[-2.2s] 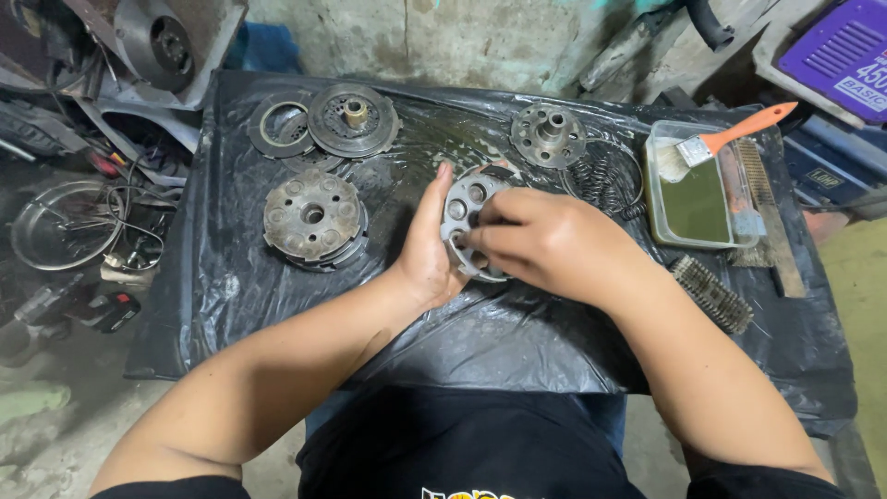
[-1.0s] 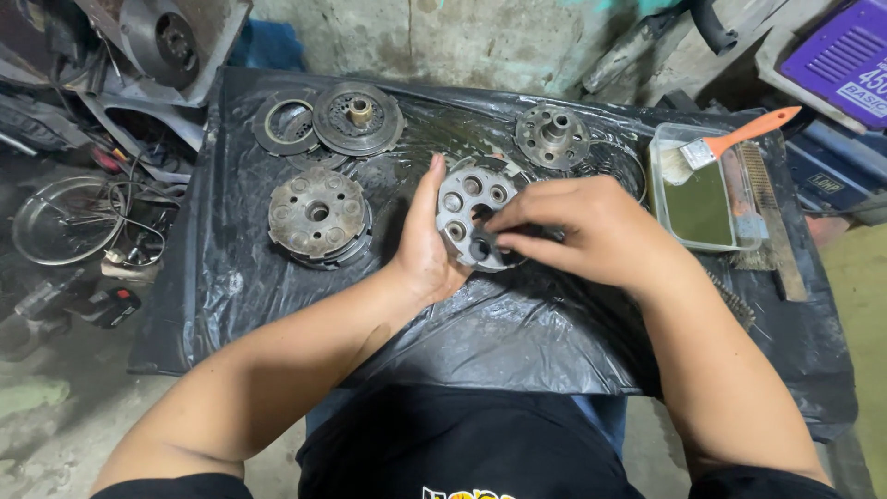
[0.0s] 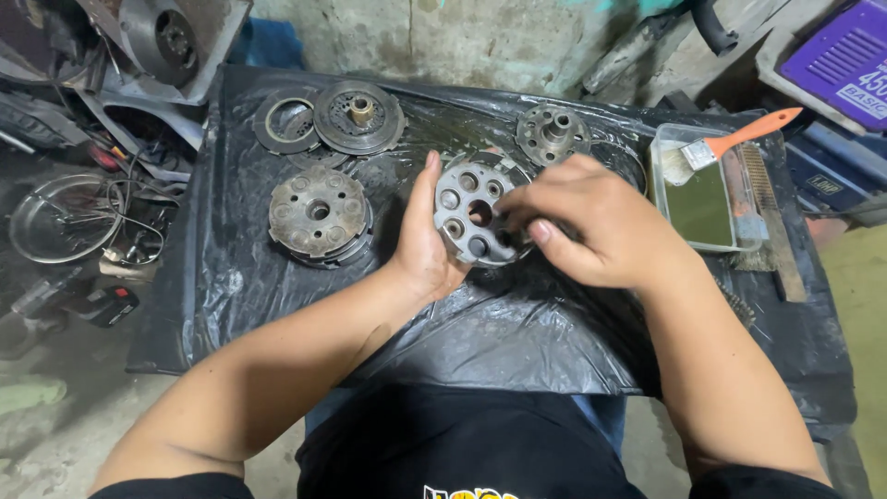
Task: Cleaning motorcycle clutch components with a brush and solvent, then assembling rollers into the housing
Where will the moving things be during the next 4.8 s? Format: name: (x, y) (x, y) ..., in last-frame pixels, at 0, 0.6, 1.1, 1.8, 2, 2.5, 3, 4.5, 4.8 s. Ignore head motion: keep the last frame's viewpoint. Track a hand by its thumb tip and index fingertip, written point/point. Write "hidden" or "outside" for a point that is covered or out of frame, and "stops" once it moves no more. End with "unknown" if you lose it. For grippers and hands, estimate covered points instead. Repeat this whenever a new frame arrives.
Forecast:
silver round clutch housing with holes: (481, 212) (493, 222) (502, 233) (520, 281) (520, 284) (518, 282) (519, 283) (521, 274) (511, 249)
left hand: (430, 155)/(498, 160) (452, 164)/(507, 152) (471, 169)/(526, 156) (522, 209)/(561, 217) (531, 206)/(562, 213) (528, 202)/(559, 213) (537, 217)/(559, 224) (520, 204)/(565, 202) (493, 181)/(538, 175)
right hand: (531, 228)/(500, 212) (527, 182)/(537, 185) (533, 174)/(532, 171) (547, 223)/(543, 223) (550, 232)/(551, 231) (548, 224)/(551, 223) (548, 230)/(550, 230) (561, 163)/(536, 141) (566, 158)/(541, 172)

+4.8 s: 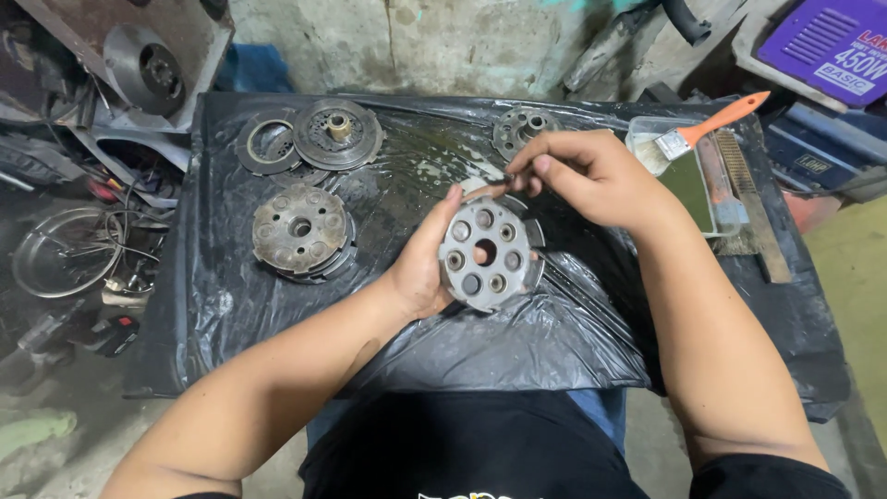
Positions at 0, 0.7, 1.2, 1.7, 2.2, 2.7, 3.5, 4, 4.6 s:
silver round clutch housing with holes: (488, 252) (487, 249) (496, 231) (488, 231) (483, 250) (468, 261) (422, 249) (401, 261) (410, 265)
left hand: (463, 188)/(509, 179) (456, 184)/(511, 174) (408, 169)/(475, 147) (407, 168)/(434, 130) (478, 152)/(489, 127) (457, 146)/(459, 116) (426, 142)/(424, 116) (422, 160)/(426, 131) (437, 178)/(440, 150)
right hand: (532, 161)/(510, 176) (501, 198)/(507, 198) (521, 183)/(535, 192) (519, 196)/(528, 190) (508, 213)/(508, 203) (491, 222)/(494, 216) (460, 219)/(482, 228) (435, 233)/(456, 239) (531, 177)/(544, 160)

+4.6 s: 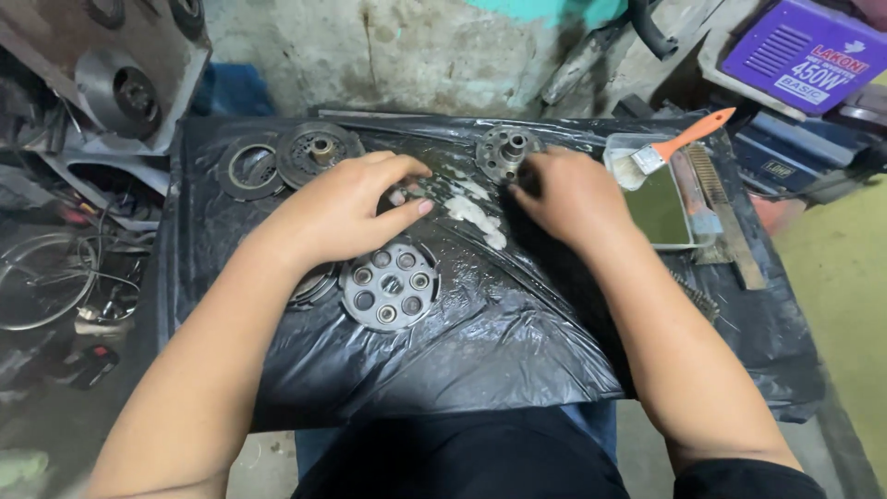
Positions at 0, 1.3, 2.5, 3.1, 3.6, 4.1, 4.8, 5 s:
small metal coil spring: hidden (469, 221) (473, 187) (463, 201) (477, 204) (477, 206) (469, 198) (468, 197)
orange-handled paintbrush: (668, 148) (668, 148) (668, 148) (668, 148) (668, 148) (672, 142) (712, 116) (709, 119)
left hand: (423, 204)/(424, 175) (473, 236)/(470, 212) (468, 203)/(467, 188) (466, 214)/(482, 186) (480, 224)/(487, 195) (479, 226)/(486, 198) (474, 216)/(476, 192) (471, 214)/(474, 190)
right hand: (515, 195)/(527, 179) (479, 212)/(474, 197) (485, 181)/(470, 170) (659, 82)/(665, 66) (722, 82)/(758, 76) (698, 97)/(723, 70) (708, 78)/(699, 118) (699, 84)/(699, 125)

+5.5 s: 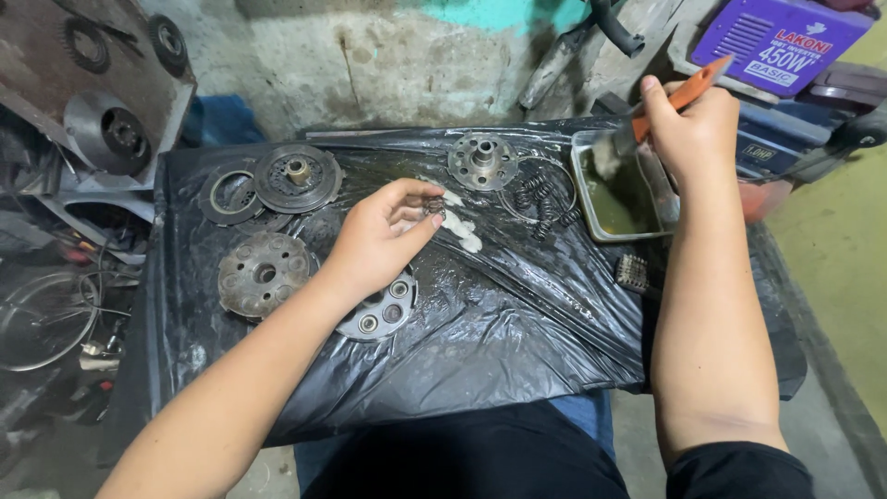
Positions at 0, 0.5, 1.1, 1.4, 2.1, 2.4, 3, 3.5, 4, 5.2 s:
small metal coil spring: (434, 205) (433, 202) (435, 207) (433, 211) (442, 209) (437, 207) (429, 200) (435, 203) (432, 189) (422, 135)
orange-handled paintbrush: (656, 115) (657, 114) (663, 113) (667, 110) (677, 108) (676, 110) (680, 111) (675, 90) (590, 98) (530, 129)
left hand: (438, 221)/(441, 198) (438, 219)/(437, 187) (440, 225)/(438, 191) (440, 230)/(438, 190) (443, 225)/(435, 198) (442, 224)/(436, 198) (438, 217)/(431, 191) (440, 216)/(436, 187) (435, 194)/(434, 176) (426, 147)/(424, 119)
right hand: (651, 81)/(654, 122) (653, 78)/(648, 113) (639, 89)/(640, 112) (646, 88)/(646, 113) (646, 86)/(645, 119) (655, 82)/(653, 120) (657, 85)/(648, 120) (662, 58)/(640, 74) (558, 91)/(544, 92) (516, 129)/(508, 112)

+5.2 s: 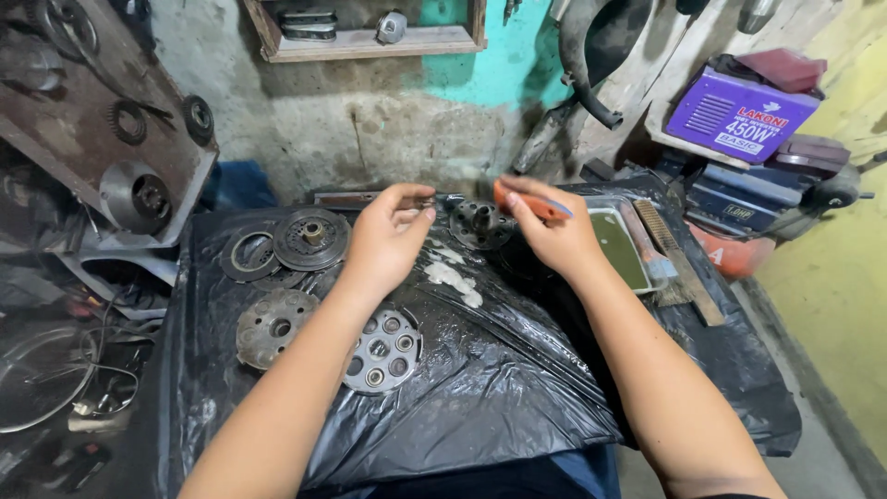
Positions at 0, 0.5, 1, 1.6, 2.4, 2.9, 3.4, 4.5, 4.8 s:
small metal coil spring: (428, 202) (448, 221) (453, 228) (443, 218) (443, 216) (441, 219) (434, 227) (435, 208) (436, 210)
orange-handled paintbrush: (520, 202) (516, 200) (508, 200) (523, 207) (518, 210) (521, 203) (532, 189) (516, 206) (516, 207)
left hand: (431, 212)/(430, 189) (450, 231)/(453, 209) (456, 241)/(459, 218) (446, 226)/(439, 208) (442, 223)/(440, 205) (444, 227)/(445, 207) (438, 235)/(443, 211) (436, 216)/(429, 204) (439, 216)/(435, 198)
right hand: (509, 197)/(502, 184) (498, 206)/(491, 185) (499, 206)/(493, 181) (535, 188)/(515, 195) (529, 191)/(510, 196) (535, 184)/(511, 187) (533, 180)/(518, 170) (525, 193)/(504, 188) (524, 195)/(501, 193)

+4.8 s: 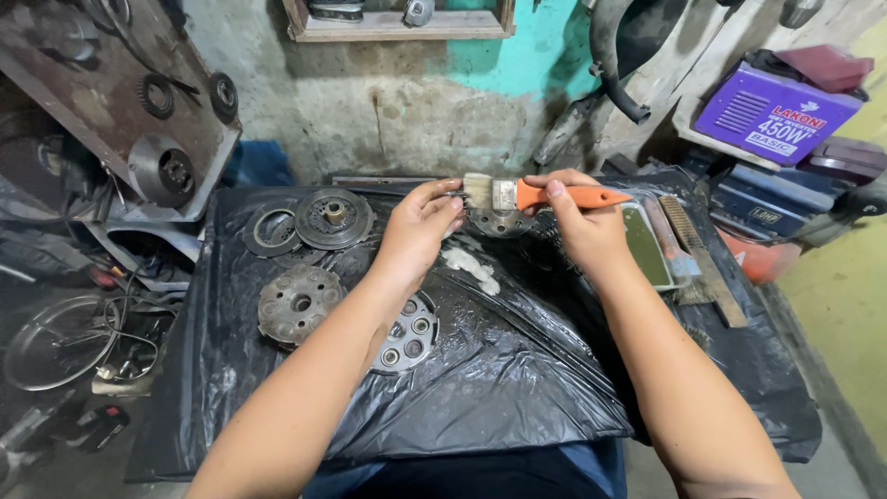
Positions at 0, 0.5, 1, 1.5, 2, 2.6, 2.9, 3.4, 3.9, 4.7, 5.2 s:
small metal coil spring: (459, 194) (460, 196) (460, 198) (458, 197) (454, 190) (459, 194) (457, 197) (454, 198) (445, 174) (453, 179) (462, 191)
orange-handled paintbrush: (542, 194) (538, 197) (543, 195) (545, 191) (542, 192) (543, 189) (541, 188) (540, 197) (509, 235) (538, 191) (551, 191)
left hand: (461, 200)/(458, 183) (461, 200)/(458, 182) (460, 201)/(456, 184) (457, 200)/(454, 192) (455, 198)/(444, 183) (461, 206)/(454, 183) (462, 205)/(454, 180) (461, 206)/(457, 182) (446, 183)/(440, 163) (456, 189)/(448, 166) (465, 198)/(463, 181)
right hand: (551, 182)/(527, 179) (543, 187)/(523, 183) (553, 178)/(528, 178) (556, 179)/(532, 178) (556, 179)/(534, 176) (550, 179)/(529, 173) (546, 181)/(526, 172) (549, 183)/(529, 182) (510, 224)/(495, 227) (541, 185)/(528, 188) (566, 173)/(543, 176)

